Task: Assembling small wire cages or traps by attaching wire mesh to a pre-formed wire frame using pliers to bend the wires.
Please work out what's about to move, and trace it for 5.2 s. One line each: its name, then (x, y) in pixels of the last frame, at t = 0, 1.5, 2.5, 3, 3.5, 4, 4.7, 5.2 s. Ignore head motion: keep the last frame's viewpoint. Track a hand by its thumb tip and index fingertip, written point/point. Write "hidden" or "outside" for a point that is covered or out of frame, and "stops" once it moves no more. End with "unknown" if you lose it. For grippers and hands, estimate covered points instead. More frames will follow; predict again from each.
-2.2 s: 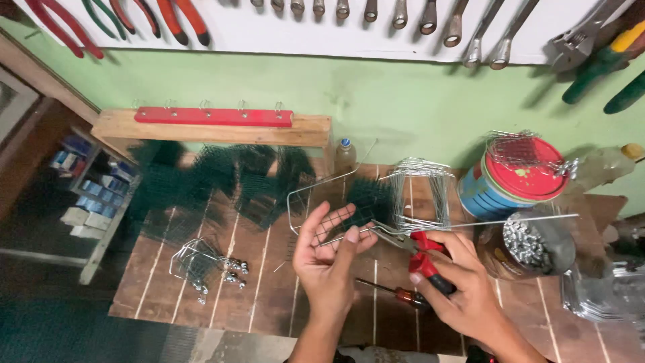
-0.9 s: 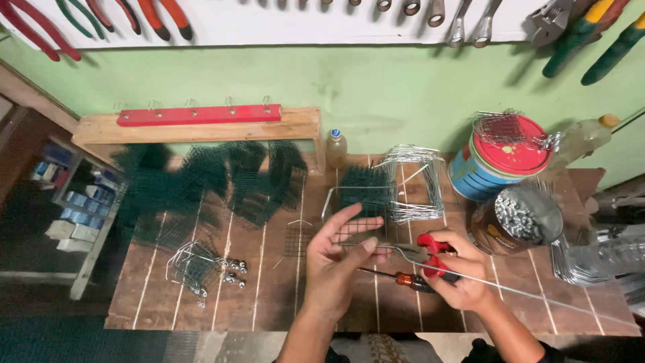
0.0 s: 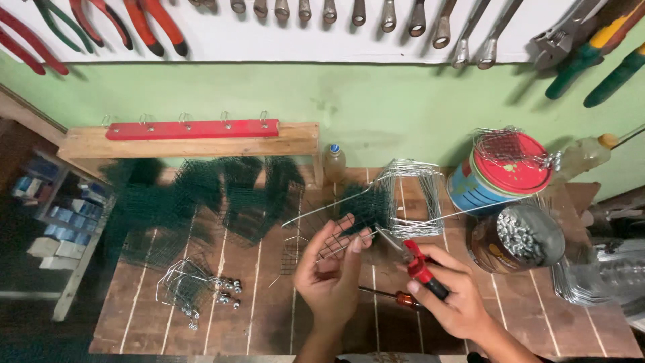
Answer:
red and black needle-nose pliers: (415, 263) (431, 237) (415, 250) (411, 247) (420, 242) (415, 243) (408, 249) (404, 252)
bent wire frame with mesh panel: (345, 224) (359, 206) (353, 209) (351, 209) (353, 210) (341, 205) stops
left hand: (355, 245)/(333, 220) (364, 237)/(358, 202) (364, 235)/(350, 202) (360, 235)/(347, 205) (365, 236)/(355, 207) (351, 221)/(341, 200) (359, 223)/(341, 198) (359, 224)/(342, 201)
right hand: (411, 284)/(404, 269) (431, 261)/(430, 246) (416, 273)/(418, 257) (410, 270)/(416, 252) (423, 262)/(413, 260) (415, 265)/(414, 256) (411, 273)/(410, 266) (411, 275)/(397, 269)

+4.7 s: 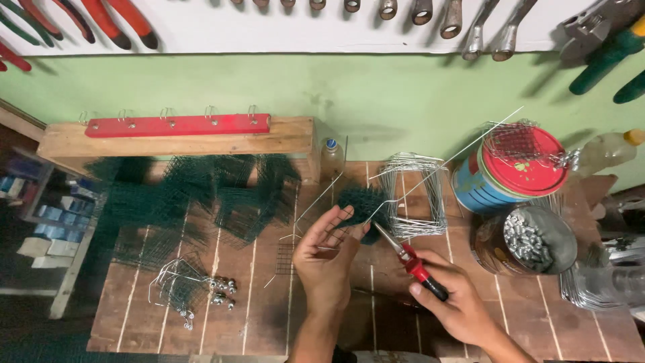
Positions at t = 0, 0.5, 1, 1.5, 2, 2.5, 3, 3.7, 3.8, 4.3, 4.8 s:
left hand: (358, 233)/(339, 206) (357, 235)/(340, 208) (359, 236)/(342, 211) (357, 236)/(341, 211) (354, 237)/(337, 214) (352, 236)/(335, 214) (355, 234)/(345, 216) (353, 240)/(337, 217) (354, 240)/(337, 218) (353, 241)/(337, 221) (352, 240)/(334, 214)
right hand: (412, 287)/(411, 279) (412, 290)/(397, 281) (409, 293)/(394, 269) (415, 290)/(389, 279) (410, 294)/(398, 273) (405, 290)/(410, 267) (399, 289)/(404, 272) (404, 291)/(399, 265) (404, 293)/(397, 268) (403, 297)/(396, 270) (411, 293)/(397, 295)

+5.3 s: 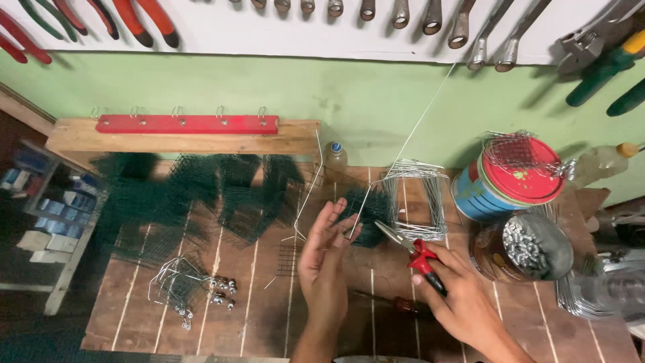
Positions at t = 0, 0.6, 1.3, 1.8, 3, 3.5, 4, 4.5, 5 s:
red and black needle-nose pliers: (417, 256) (426, 264) (424, 275) (422, 277) (413, 286) (414, 286) (416, 288) (413, 294) (420, 287)
bent wire frame with mesh panel: (337, 206) (347, 211) (342, 219) (344, 228) (353, 241) (345, 238) (352, 242) (361, 245) (369, 254)
left hand: (341, 237)/(331, 203) (362, 252)/(342, 206) (360, 263)/(337, 214) (360, 270)/(343, 228) (357, 267)/(355, 236) (361, 271)/(345, 233) (364, 273)/(356, 236) (361, 275)/(364, 244) (375, 295)/(362, 240)
right hand: (416, 283)/(417, 265) (430, 294)/(428, 276) (427, 303)/(428, 279) (424, 306)/(427, 287) (418, 317)/(414, 295) (422, 317)/(414, 287) (423, 322)/(419, 293) (412, 324)/(412, 301) (422, 306)/(421, 289)

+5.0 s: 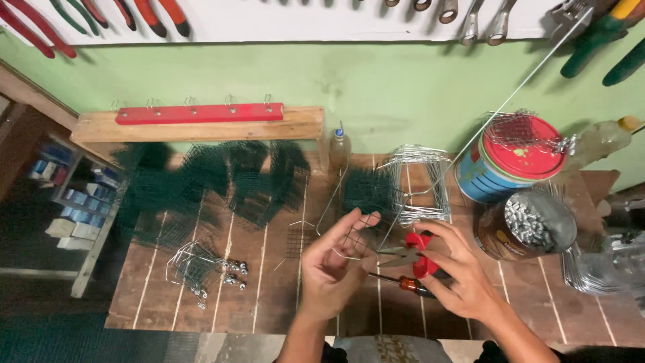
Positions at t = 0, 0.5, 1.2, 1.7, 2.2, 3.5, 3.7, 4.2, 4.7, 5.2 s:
red and black needle-nose pliers: (416, 256) (418, 259) (412, 260) (423, 270) (423, 266) (427, 260) (428, 266) (426, 266) (434, 260) (436, 268)
bent wire frame with mesh panel: (363, 222) (374, 237) (380, 242) (403, 257) (379, 242) (377, 226) (381, 224) (396, 230) (379, 217) (399, 245)
left hand: (370, 261)/(356, 209) (369, 282)/(366, 222) (370, 286)/(372, 227) (385, 302)/(399, 243) (386, 281)/(379, 232) (381, 250)/(380, 224) (384, 247)/(383, 223) (394, 243)/(402, 230) (384, 261)/(372, 206) (385, 287)/(397, 229)
right hand: (419, 274)/(417, 258) (423, 272)/(420, 251) (416, 267)/(413, 249) (420, 268)/(423, 257) (427, 274)/(427, 259) (441, 283)/(438, 266) (438, 286)/(435, 270) (436, 289)/(429, 279) (448, 282)/(439, 262) (451, 281)/(444, 258)

